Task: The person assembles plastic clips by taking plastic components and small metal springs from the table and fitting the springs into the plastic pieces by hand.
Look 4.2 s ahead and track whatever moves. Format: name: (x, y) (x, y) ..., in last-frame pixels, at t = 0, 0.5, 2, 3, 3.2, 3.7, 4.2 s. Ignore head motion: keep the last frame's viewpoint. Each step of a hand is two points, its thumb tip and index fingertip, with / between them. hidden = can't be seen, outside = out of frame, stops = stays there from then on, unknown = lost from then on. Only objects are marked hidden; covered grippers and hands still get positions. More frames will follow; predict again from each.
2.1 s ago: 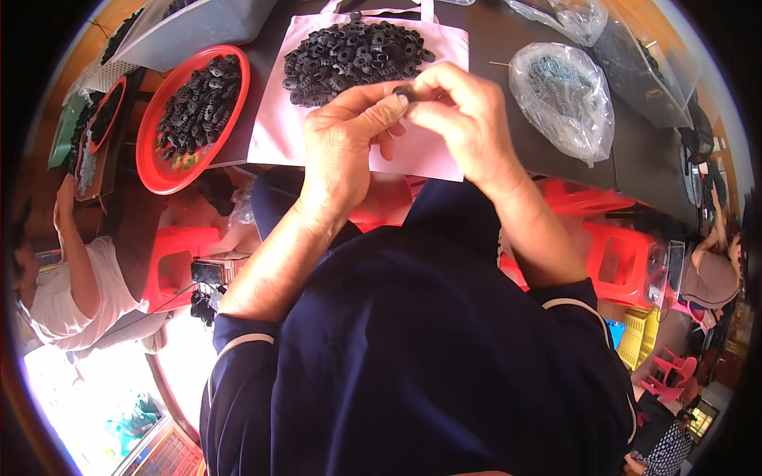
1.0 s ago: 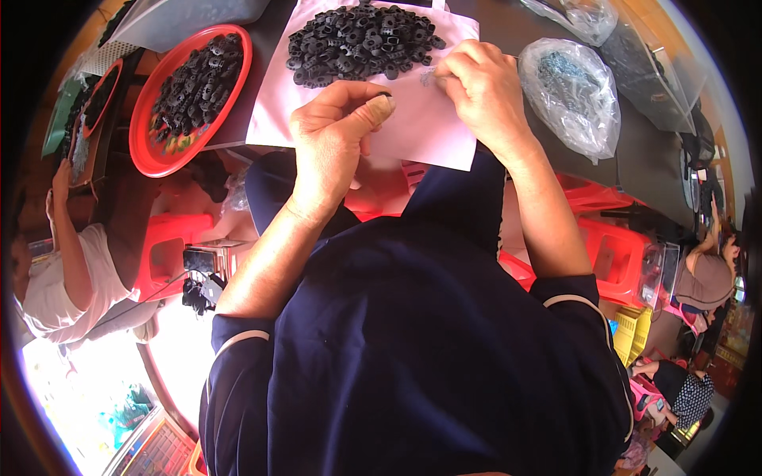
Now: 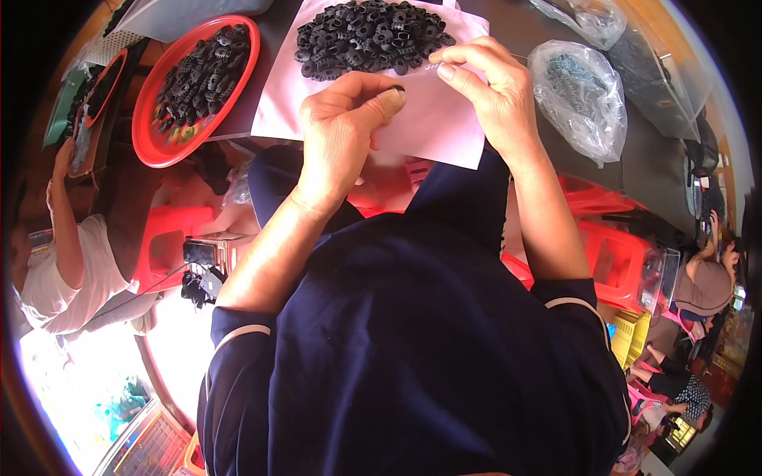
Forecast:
small metal spring: (436, 65) (409, 85) (407, 76) (402, 83) hidden hidden hidden
right hand: (441, 70)/(440, 62) (417, 92)/(417, 81) (414, 76)/(414, 76) (415, 82)/(404, 71) (417, 80)/(405, 75) (416, 90)/(395, 80) (453, 81)/(452, 70)

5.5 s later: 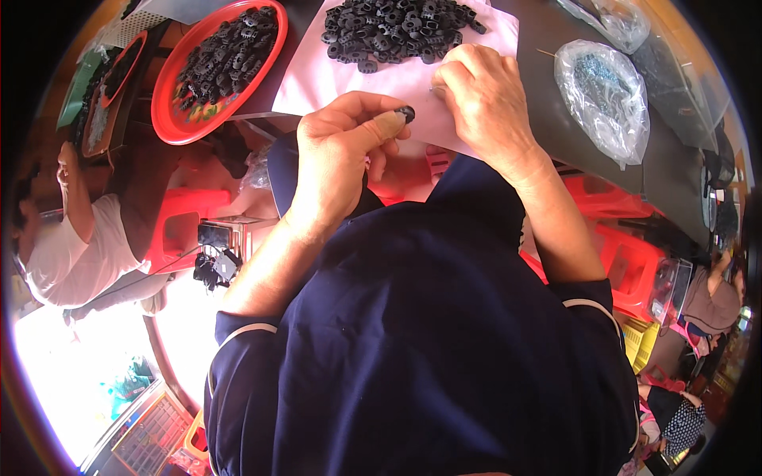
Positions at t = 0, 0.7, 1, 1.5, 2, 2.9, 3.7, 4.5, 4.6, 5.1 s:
black plastic clip piece: (406, 114) (430, 134) (434, 132) (439, 138) (450, 151) (425, 64) (445, 61) (444, 69) (444, 68) (451, 67)
left hand: (397, 115)/(402, 109) (423, 135)/(431, 137) (425, 133)/(433, 137) (427, 128)/(434, 134) (445, 148)/(448, 153) (414, 64)/(418, 63) (436, 61)/(440, 61) (439, 70)/(442, 67) stops
right hand: (449, 89)/(445, 85) (453, 120)/(449, 113) (452, 123)/(451, 118) (451, 135)/(441, 129) (454, 88)/(457, 83) (445, 98)/(452, 89) (466, 59)/(465, 57) (455, 64)/(457, 67) (455, 64)/(458, 64) (471, 58)/(459, 44)

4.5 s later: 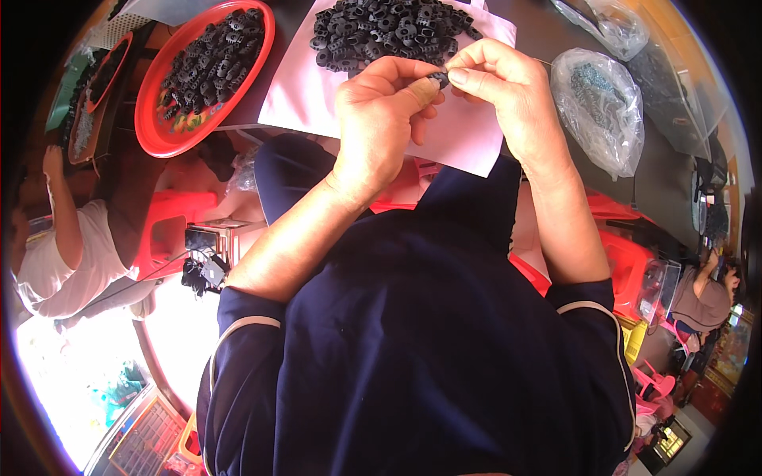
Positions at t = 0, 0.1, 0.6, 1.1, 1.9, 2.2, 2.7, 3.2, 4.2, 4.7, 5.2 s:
tangled small metal springs: hidden hidden hidden hidden hidden hidden hidden hidden (494, 64) (474, 65) (467, 71)
left hand: (434, 81)/(436, 77) (433, 79)/(437, 74) (436, 82)/(438, 78) (434, 85)/(436, 81) (437, 99)/(447, 98) (439, 90)/(448, 87) (286, 38)/(277, 25) (453, 88)/(454, 79) (471, 84)/(464, 82) (474, 79)/(461, 71) (460, 83)/(451, 76)
right hand: (451, 76)/(452, 77) (451, 75)/(453, 75) (467, 69)/(456, 55) (461, 80)/(451, 66) (493, 90)/(503, 65) (486, 86)/(495, 68) (484, 72)/(481, 68) (488, 80)/(484, 73) (507, 70)/(505, 59) (476, 61)/(469, 49) (480, 64)/(480, 50)

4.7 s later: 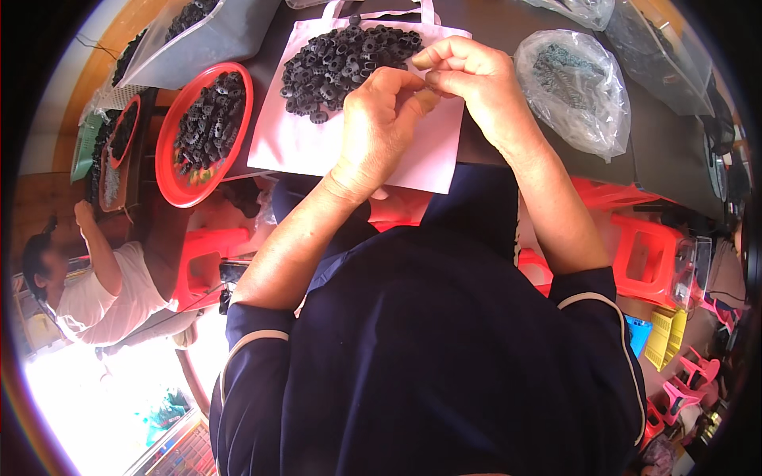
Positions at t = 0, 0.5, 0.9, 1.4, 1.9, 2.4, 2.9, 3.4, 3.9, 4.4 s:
tangled small metal springs: (425, 82) (422, 89) (420, 97) (421, 95) (419, 95) (414, 96) (413, 95) (414, 95) (414, 91) (409, 96)
left hand: (428, 96)/(415, 92) (418, 102)/(410, 98) (415, 104)/(406, 98) (419, 105)/(410, 100) (412, 103)/(407, 101) (412, 109)/(403, 104) (409, 114)/(398, 107) (414, 108)/(411, 94) (401, 100)/(405, 104) (396, 95)/(402, 96)
right hand: (426, 78)/(417, 69) (433, 79)/(428, 66) (440, 77)/(431, 63) (425, 92)/(419, 76) (427, 91)/(417, 68) (423, 92)/(420, 65) (424, 92)/(420, 69) (422, 91)/(416, 70) (421, 83)/(418, 66) (415, 92)/(412, 75)

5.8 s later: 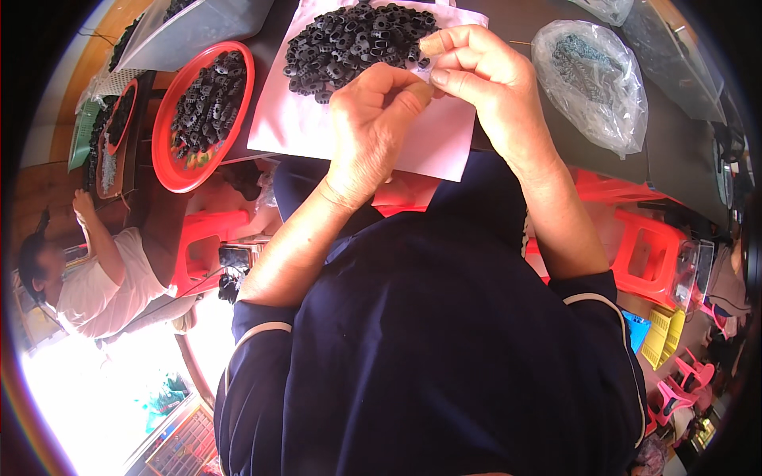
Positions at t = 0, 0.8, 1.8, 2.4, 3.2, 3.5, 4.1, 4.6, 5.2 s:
black plastic clip piece: hidden (440, 34) (447, 35) (389, 98) (419, 107) (419, 107) (422, 107) (417, 108) (412, 121)
small metal spring: hidden hidden hidden (459, 71) (459, 71) (464, 75) (451, 87) (420, 103) hidden
left hand: (426, 92)/(419, 91) (391, 100)/(390, 98) (407, 105)/(405, 97) (384, 99)/(387, 92) (424, 118)/(421, 107) (425, 122)/(422, 108) (425, 120)/(425, 106) (427, 121)/(420, 105) (418, 133)/(419, 119)
right hand: (435, 72)/(431, 52) (464, 40)/(458, 34) (448, 39)/(441, 27) (475, 63)/(468, 51) (484, 74)/(469, 69) (487, 80)/(473, 76) (457, 91)/(459, 79) (434, 94)/(423, 86) (420, 121)/(415, 102)

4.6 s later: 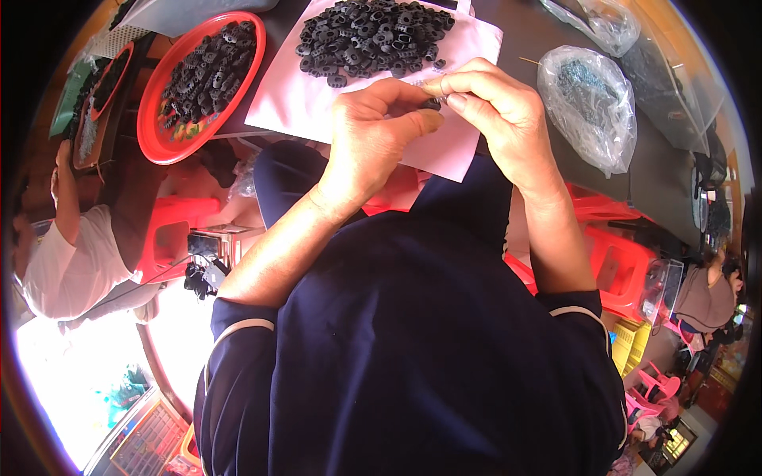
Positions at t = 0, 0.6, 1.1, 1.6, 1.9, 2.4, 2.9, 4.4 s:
left hand: (439, 119)/(432, 103) (429, 130)/(431, 116) (429, 133)/(431, 122) (428, 126)/(430, 113) (419, 108)/(422, 99) stops
right hand: (452, 95)/(443, 85) (435, 118)/(431, 99) (426, 67)/(433, 64) (428, 67)/(437, 62) (448, 62)/(444, 55) (437, 85)/(445, 89) (434, 92)/(427, 85) (439, 93)/(426, 75)

